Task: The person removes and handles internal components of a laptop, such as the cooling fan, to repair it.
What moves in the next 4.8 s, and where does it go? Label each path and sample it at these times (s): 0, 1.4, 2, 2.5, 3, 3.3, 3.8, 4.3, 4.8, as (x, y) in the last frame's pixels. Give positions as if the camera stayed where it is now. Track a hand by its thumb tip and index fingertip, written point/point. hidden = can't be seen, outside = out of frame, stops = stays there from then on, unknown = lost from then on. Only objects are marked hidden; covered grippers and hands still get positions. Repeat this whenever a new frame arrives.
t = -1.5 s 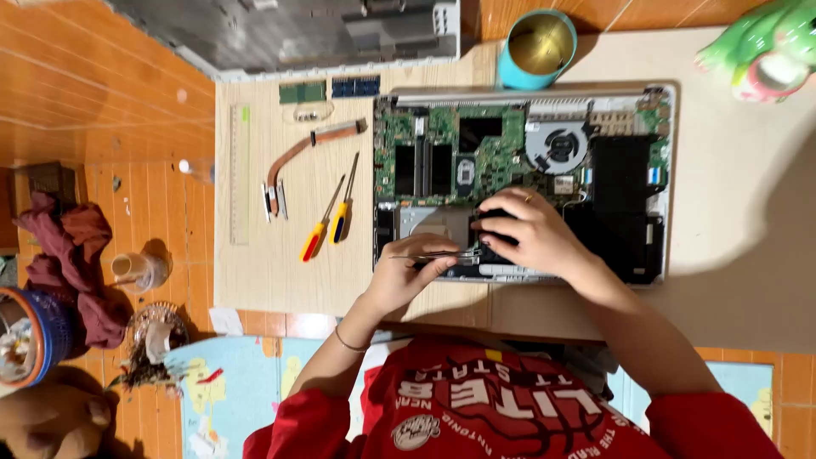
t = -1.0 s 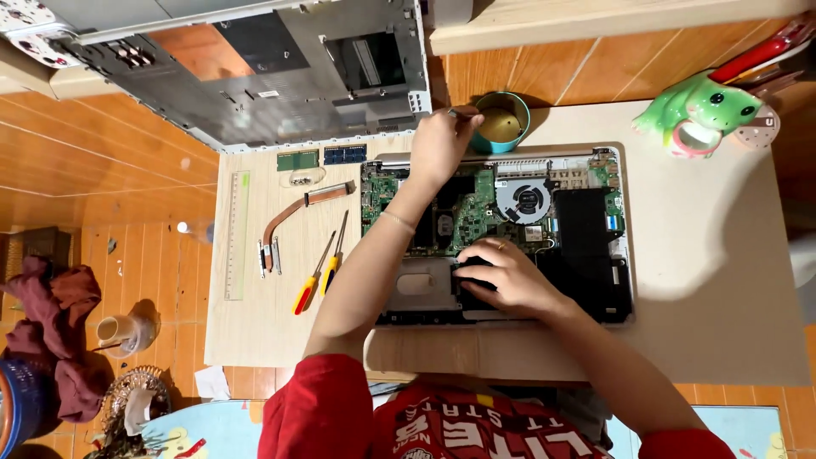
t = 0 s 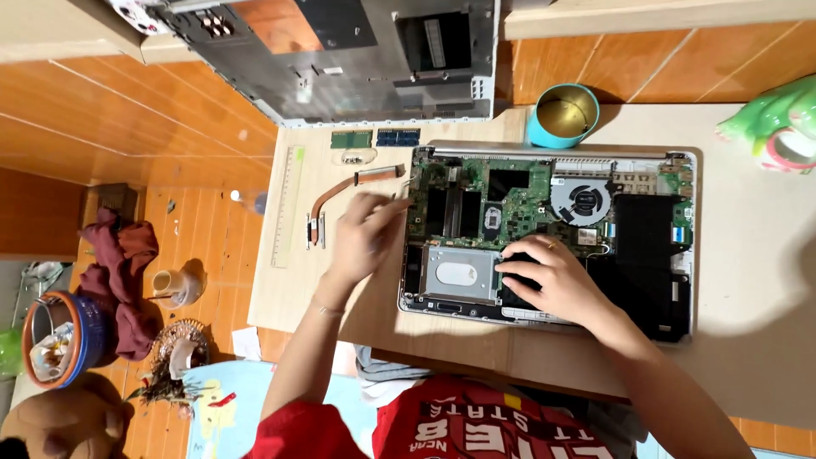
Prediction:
metal drive caddy: (460, 274) (448, 275) (312, 220) (343, 221) (355, 213) stops
curved metal tweezers: (400, 191) (371, 270) stops
copper heat pipe: (342, 186) (342, 186) (342, 186) (342, 186) (328, 184) (324, 181) (313, 173) stops
small clear screw dish: (354, 157) (354, 157) (354, 157) (354, 157) (354, 157) (354, 157) (346, 155) (414, 131) (480, 123)
left hand: (398, 217)/(407, 201) (417, 269)/(410, 275) (285, 222)/(282, 229) (313, 221)/(308, 229) (319, 202)/(314, 209) (319, 194)/(318, 187) (344, 168)/(346, 138) (418, 149)/(416, 119) (470, 132)/(471, 133)
right hand: (507, 281)/(501, 271) (492, 298)/(485, 261) (491, 298)/(487, 249) (491, 296)/(485, 256) (493, 296)/(485, 259) (493, 296)/(486, 260) (495, 296)/(486, 260) (496, 295)/(487, 266) (500, 294)/(492, 272)

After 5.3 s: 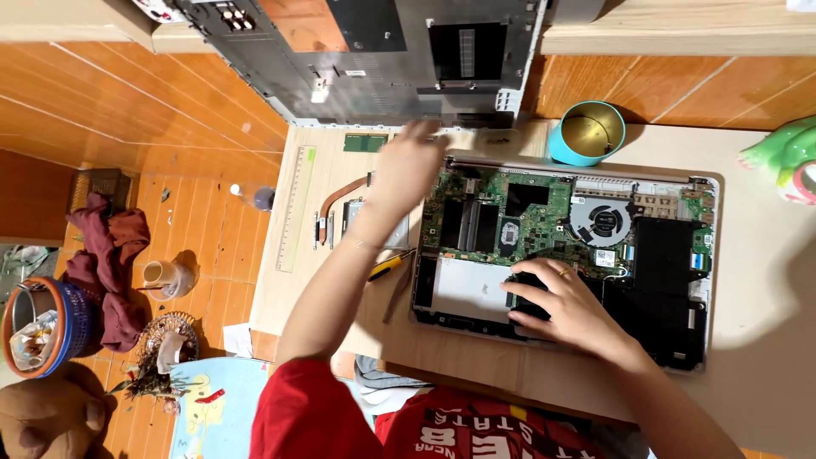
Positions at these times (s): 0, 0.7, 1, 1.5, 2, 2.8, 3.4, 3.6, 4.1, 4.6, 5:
metal drive caddy: (380, 224) (380, 224) (380, 224) (380, 224) (372, 215) (371, 205) stops
copper heat pipe: (348, 189) (345, 186) (347, 182) (346, 167) stops
left hand: (432, 152)/(443, 144) (337, 195)/(339, 185) (350, 185)/(351, 173) (354, 179)/(361, 161) (373, 240)/(378, 221) (329, 181)/(331, 171) (372, 218)/(370, 201) (377, 213)/(378, 198) (325, 196)/(322, 192) (351, 240)/(348, 226) (385, 283)/(384, 265)

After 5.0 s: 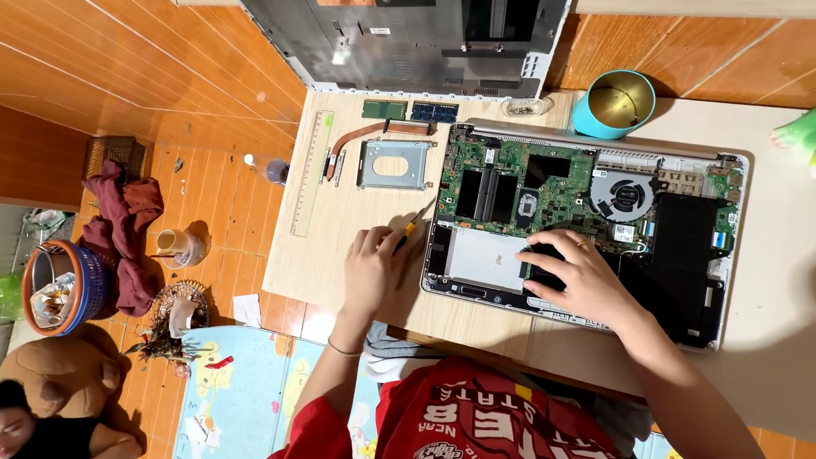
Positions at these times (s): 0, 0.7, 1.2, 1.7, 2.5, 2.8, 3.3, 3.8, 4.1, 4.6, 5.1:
curved metal tweezers: (407, 260) (409, 232) (434, 270) (424, 258) (408, 237) (388, 235) stops
yellow and black screwdriver: (409, 228) (398, 221) (395, 227) (395, 227) (395, 227) (395, 227) (395, 227) (388, 219) (394, 262) (431, 276) (436, 282)
left hand: (402, 247)/(401, 229) (395, 246)/(392, 223) (453, 293)/(459, 274) (499, 304)/(495, 294) (387, 242)/(379, 226) (454, 252)/(454, 233) (416, 240)/(417, 233) (386, 226)/(382, 216) (394, 264)/(392, 254) (425, 296)/(428, 272) (435, 312)/(436, 270)
right hand: (527, 286)/(520, 259) (526, 286)/(520, 260) (539, 273)/(537, 255) (536, 278)/(535, 265) (507, 302)/(519, 295) (505, 305)/(518, 297) (507, 305)/(519, 299) (490, 307)/(508, 291) (456, 317)/(469, 270) (462, 313)/(463, 269) (464, 302)/(460, 253)

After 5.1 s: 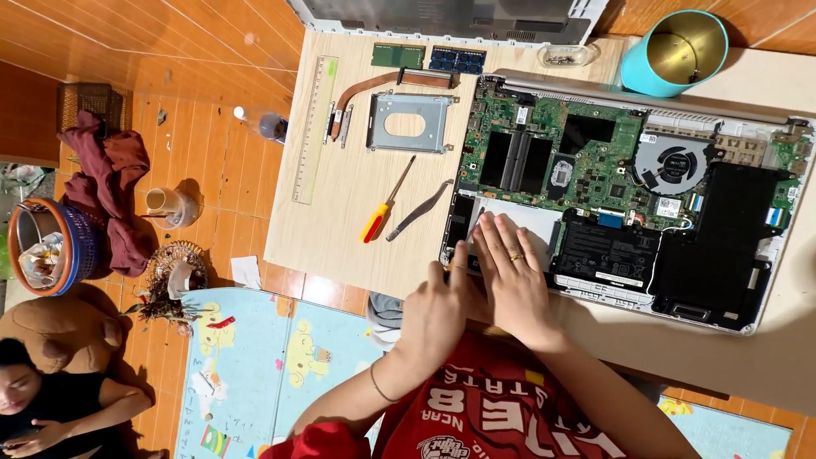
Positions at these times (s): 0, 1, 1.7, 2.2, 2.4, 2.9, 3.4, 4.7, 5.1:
yellow and black screwdriver: (456, 256) (464, 259) (463, 260) (468, 260) (471, 255) (473, 242) (469, 240) (454, 240) (454, 241)
left hand: (454, 288)/(457, 244) (470, 287)/(466, 239) (466, 281)/(466, 233) (473, 282)/(469, 234) (474, 277)/(470, 230) (472, 275)/(468, 232) (461, 275)/(462, 239) (452, 281)/(449, 241) (449, 286)/(447, 243)
right hand: (483, 276)/(481, 225) (479, 268)/(481, 226) (479, 272)/(481, 227) (477, 272)/(482, 226) (475, 270)/(481, 226) (479, 276)/(481, 229) (494, 276)/(480, 229) (485, 213)/(481, 200) (491, 206)/(488, 196)

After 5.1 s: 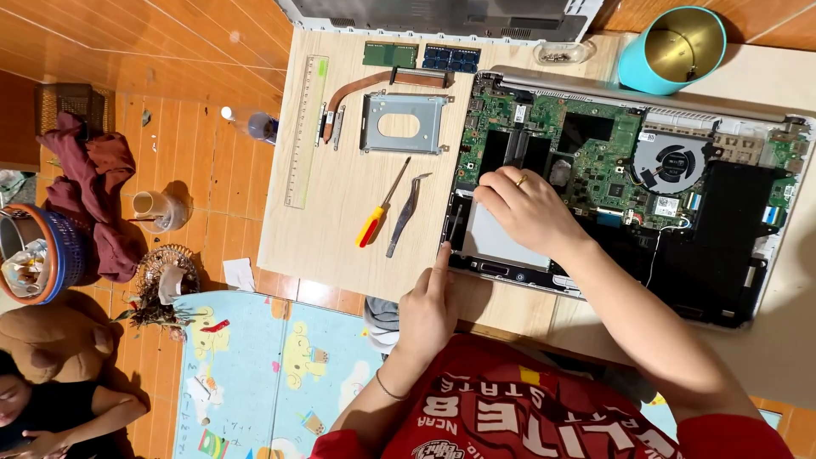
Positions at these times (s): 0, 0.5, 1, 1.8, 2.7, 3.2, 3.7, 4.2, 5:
yellow and black screwdriver: (449, 241) (448, 230) (421, 247) (442, 243) (440, 247) (436, 251) (443, 236) (448, 246) (451, 240)
left hand: (444, 286)/(441, 243) (444, 272)/(444, 231) (425, 261)/(416, 230) (435, 272)/(433, 244) (444, 259)/(440, 236) (436, 264)/(434, 242) (439, 258)/(437, 234) (444, 261)/(444, 237) (447, 270)/(449, 240)
right hand: (486, 205)/(482, 195) (482, 201)/(484, 197) (463, 214)/(472, 187) (481, 212)/(482, 195) (470, 203)/(479, 188) (467, 199)/(480, 190) (467, 199)/(481, 191) (482, 204)/(481, 195) (482, 206)/(481, 197)

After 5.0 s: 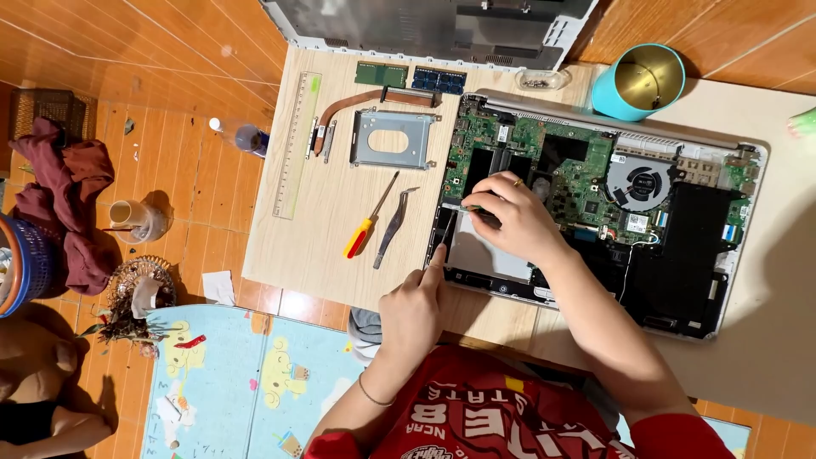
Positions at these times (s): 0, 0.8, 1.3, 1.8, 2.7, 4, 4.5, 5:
yellow and black screwdriver: (441, 247) (433, 247) (430, 246) (406, 255) (439, 236) (421, 251) (382, 209) (392, 206)
opened laptop: (594, 214) (594, 214) (594, 214) (594, 214) (592, 214) (573, 226) (568, 229) (568, 229)
left hand: (437, 276)/(439, 247) (431, 273)/(433, 244) (424, 272)/(429, 246) (411, 260)/(399, 229) (437, 246)/(438, 230) (420, 257)/(418, 242) (387, 211)/(379, 202) (380, 202)/(369, 192)
right hand: (470, 215)/(470, 206) (466, 217)/(463, 212) (462, 229)/(447, 211) (473, 253)/(471, 229) (691, 284)/(726, 264) (687, 294)/(688, 285) (683, 285)/(690, 276) (685, 265)/(694, 257)

